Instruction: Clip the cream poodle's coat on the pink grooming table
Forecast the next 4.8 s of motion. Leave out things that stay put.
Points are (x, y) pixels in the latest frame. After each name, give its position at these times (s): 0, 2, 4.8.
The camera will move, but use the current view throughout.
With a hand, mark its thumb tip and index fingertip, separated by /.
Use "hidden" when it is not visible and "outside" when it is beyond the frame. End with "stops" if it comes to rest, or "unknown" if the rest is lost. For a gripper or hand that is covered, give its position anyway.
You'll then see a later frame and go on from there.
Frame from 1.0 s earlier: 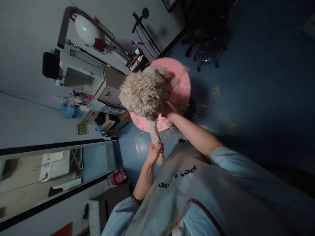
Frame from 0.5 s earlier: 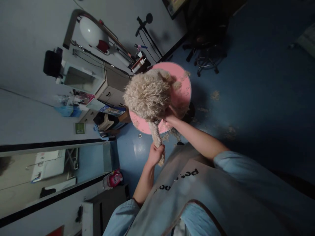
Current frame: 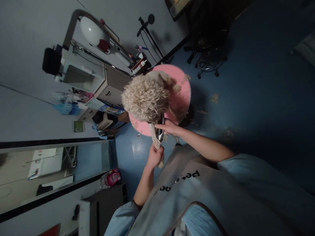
left hand: (163, 148)/(160, 148) (157, 114)/(163, 115) unknown

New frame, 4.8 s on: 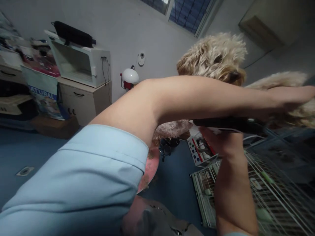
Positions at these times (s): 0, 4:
black and white electric clipper: (229, 125) (168, 129)
right hand: (198, 125)/(204, 118) (166, 131)/(167, 124)

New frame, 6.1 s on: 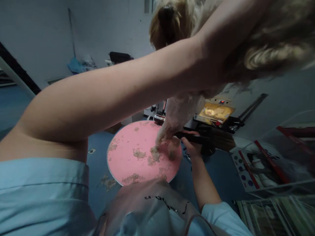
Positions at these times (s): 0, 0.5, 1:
cream poodle: hidden (199, 94) (207, 91)
black and white electric clipper: (194, 138) (207, 134) (206, 131)
right hand: (182, 135)/(187, 131) (194, 131)/(197, 128) (193, 129)/(194, 126)

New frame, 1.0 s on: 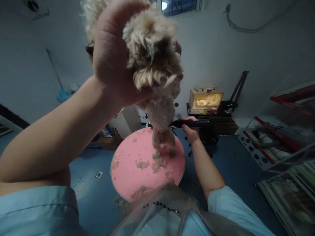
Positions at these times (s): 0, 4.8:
cream poodle: (158, 92) (138, 143)
left hand: (145, 5)/(195, 11) (134, 167)/(135, 168)

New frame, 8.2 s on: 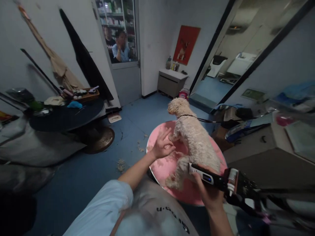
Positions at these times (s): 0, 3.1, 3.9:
cream poodle: (193, 139) hidden (231, 165)
black and white electric clipper: (208, 176) (189, 195) (249, 217)
right hand: (193, 175)/(199, 168) (183, 198)/(186, 188) (242, 209)/(236, 204)

